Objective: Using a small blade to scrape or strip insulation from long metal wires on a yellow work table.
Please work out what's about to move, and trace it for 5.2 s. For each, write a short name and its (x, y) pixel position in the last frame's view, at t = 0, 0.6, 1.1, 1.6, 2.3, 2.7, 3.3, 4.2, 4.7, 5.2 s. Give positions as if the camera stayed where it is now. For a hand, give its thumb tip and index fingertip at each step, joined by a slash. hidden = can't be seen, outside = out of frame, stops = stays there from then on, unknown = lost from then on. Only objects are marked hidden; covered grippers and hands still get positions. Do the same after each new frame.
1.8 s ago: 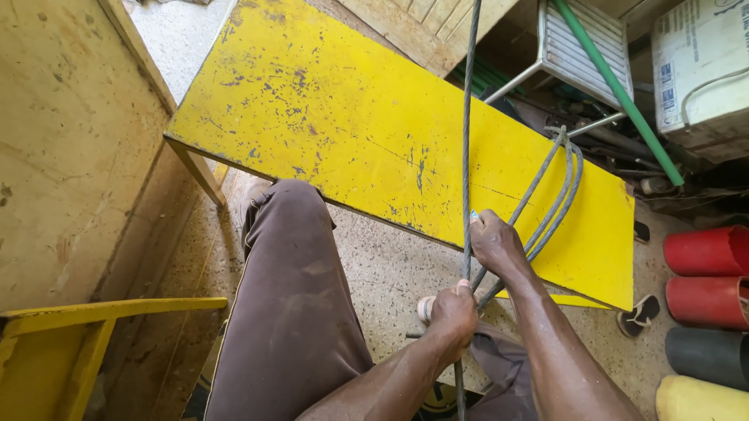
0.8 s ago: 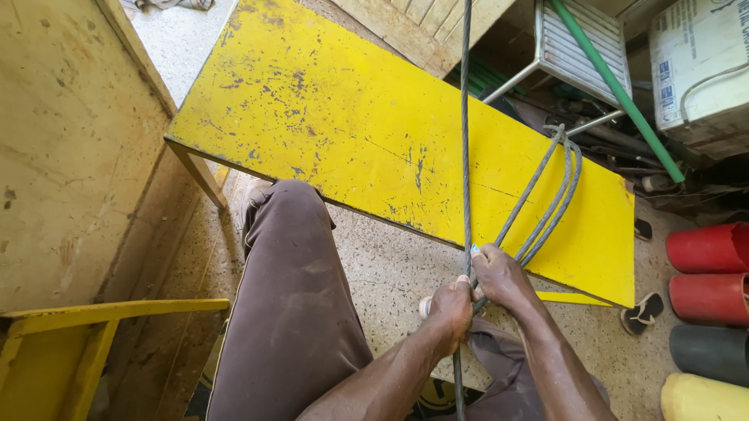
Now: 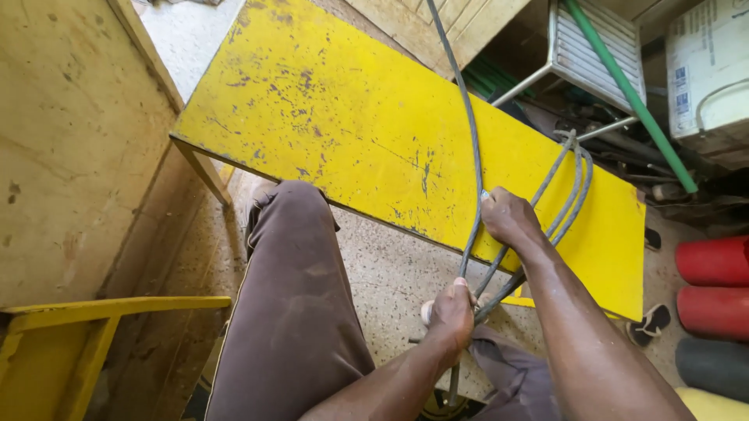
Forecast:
small blue and silver blade: (485, 196) (488, 207) (482, 224) (471, 239) (479, 213) (479, 213) (480, 210) (477, 219) (484, 202) (480, 214)
long grey insulated wire: (477, 164) (481, 171) (477, 175) (476, 183) (474, 170) (474, 170) (477, 168) stops
left hand: (457, 282)/(474, 308) (464, 276)/(477, 296) (466, 280)/(475, 297) (464, 268)/(477, 286) (467, 261)/(477, 277) (468, 261)/(480, 279) (471, 260)/(480, 279) (468, 261)/(482, 275) (473, 279)/(487, 293) (471, 274)/(482, 297)
right hand: (487, 194)/(491, 208) (489, 206)/(494, 225) (481, 230)/(481, 239) (471, 244)/(470, 254) (476, 222)/(473, 231) (477, 221)/(474, 231) (479, 217)/(479, 225) (477, 223)/(477, 234) (486, 201)/(489, 220) (482, 213)/(482, 233)

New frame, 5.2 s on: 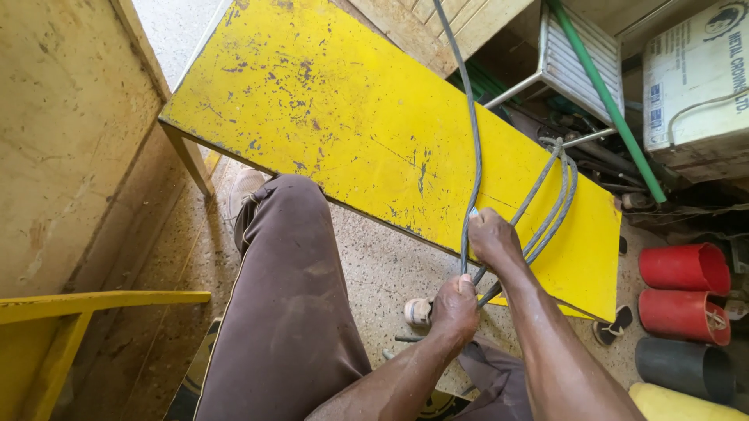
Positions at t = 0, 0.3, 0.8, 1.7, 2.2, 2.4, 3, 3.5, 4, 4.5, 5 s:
small blue and silver blade: (474, 214) (472, 226) (470, 246) (471, 230) (482, 245) (482, 244) (486, 243) (476, 223) (471, 229) (465, 229) (458, 209)
long grey insulated wire: (479, 167) (482, 168) (483, 167) (485, 153) (482, 158) (473, 154) (469, 121) (456, 114) (458, 109) (448, 104) (450, 110)
left hand: (464, 273)/(474, 296) (468, 277)/(478, 297) (465, 270)/(471, 289) (464, 259)/(470, 276) (478, 274)/(477, 288) (470, 276)/(460, 285) (474, 131)/(483, 146) (456, 89)/(467, 108) (466, 91)/(466, 116) (447, 83)/(457, 110) (457, 90)/(464, 116)
right hand: (476, 213)/(475, 233) (474, 230)/(471, 241) (471, 250)/(471, 261) (472, 234)/(470, 245) (453, 249)/(474, 252) (456, 249)/(468, 260) (471, 243)/(472, 251) (463, 222)/(463, 230) (456, 230)/(463, 231) (456, 229)/(459, 233) (461, 211)/(459, 225)

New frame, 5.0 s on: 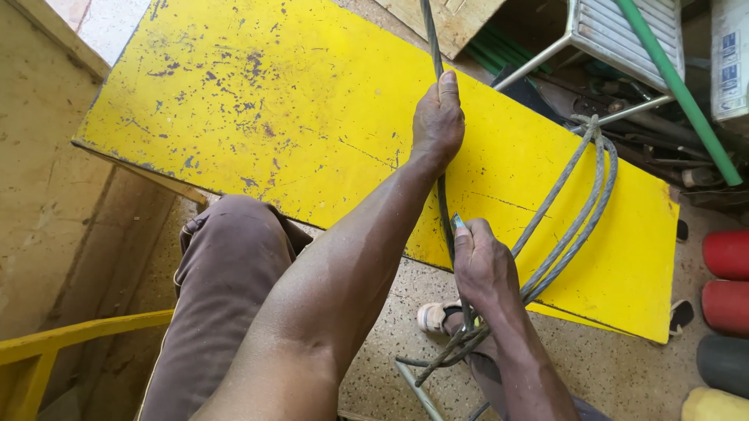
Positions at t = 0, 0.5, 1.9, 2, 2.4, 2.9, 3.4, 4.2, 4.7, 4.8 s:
small blue and silver blade: (458, 223) (460, 218) (455, 209) (456, 210) (457, 218) (462, 248) (468, 280) (468, 360) (482, 295) (479, 297)
left hand: (448, 73)/(460, 105) (430, 67)/(442, 102) (455, 71)/(467, 94) (454, 72)/(465, 97) (458, 74)/(467, 101) (456, 76)/(464, 106) (457, 78)/(465, 106) (459, 81)/(462, 93) (453, 78)/(457, 83) (458, 79)/(462, 94)
right hand: (460, 227)/(460, 242) (463, 223)/(458, 238) (458, 212)/(463, 224) (458, 213)/(464, 225) (461, 221)/(463, 230) (465, 253)/(471, 263) (470, 285)/(477, 296) (468, 391)/(461, 375) (485, 306)/(487, 311) (481, 305)/(482, 307)

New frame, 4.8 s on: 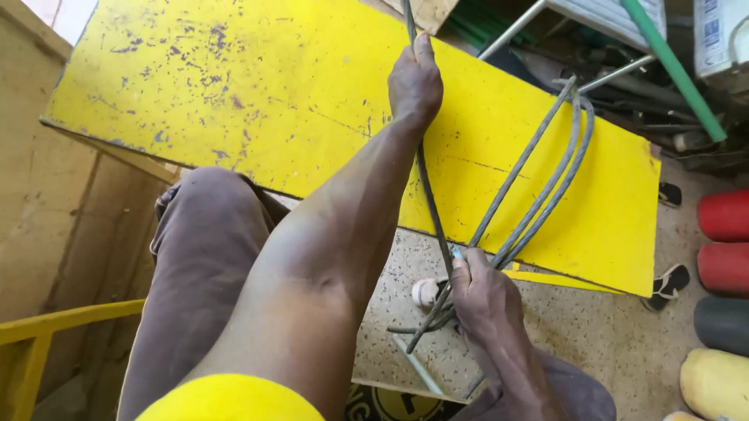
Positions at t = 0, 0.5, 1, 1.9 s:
small blue and silver blade: (458, 254) (455, 254) (454, 249) (455, 286)
left hand: (421, 36)/(430, 55) (417, 34)/(429, 63) (418, 36)/(428, 61) (422, 38)/(428, 38)
right hand: (459, 260)/(462, 264) (457, 260)/(462, 271) (455, 255)/(462, 262) (458, 292)/(463, 306)

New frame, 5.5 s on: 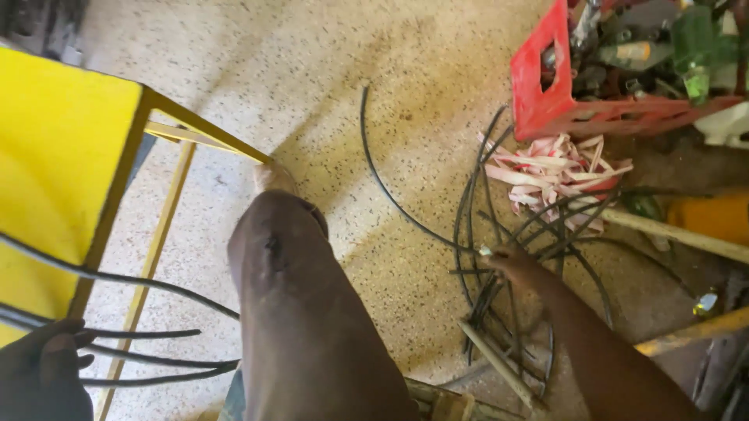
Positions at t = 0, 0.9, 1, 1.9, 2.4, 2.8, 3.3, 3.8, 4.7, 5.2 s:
small blue and silver blade: (485, 251) hidden hidden hidden outside outside outside outside outside outside
long grey insulated wire: (468, 249) outside outside outside outside outside outside outside outside outside
left hand: (0, 344)/(11, 329) outside outside outside outside outside outside outside outside outside
right hand: (483, 254)/(489, 266) outside outside outside outside outside outside outside outside outside

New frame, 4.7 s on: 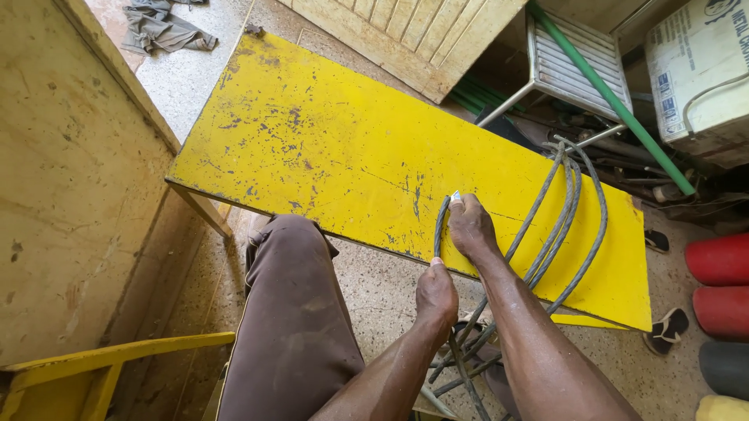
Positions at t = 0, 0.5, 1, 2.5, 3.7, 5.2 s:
small blue and silver blade: (455, 199) (453, 203) (463, 200) (506, 286) (504, 320) (515, 315)
long grey insulated wire: (449, 333) (451, 333) (450, 333) (461, 344) (465, 360) (469, 356)
left hand: (439, 257)/(455, 279) (437, 258)/(452, 277) (439, 261)/(457, 280) (497, 282)/(490, 279) (500, 309)/(499, 318) (498, 314)/(509, 313)
right hand: (456, 204)/(452, 212) (454, 206)/(451, 214) (464, 205)/(453, 210) (522, 280)/(515, 285) (520, 316)/(508, 317) (519, 319)/(516, 320)

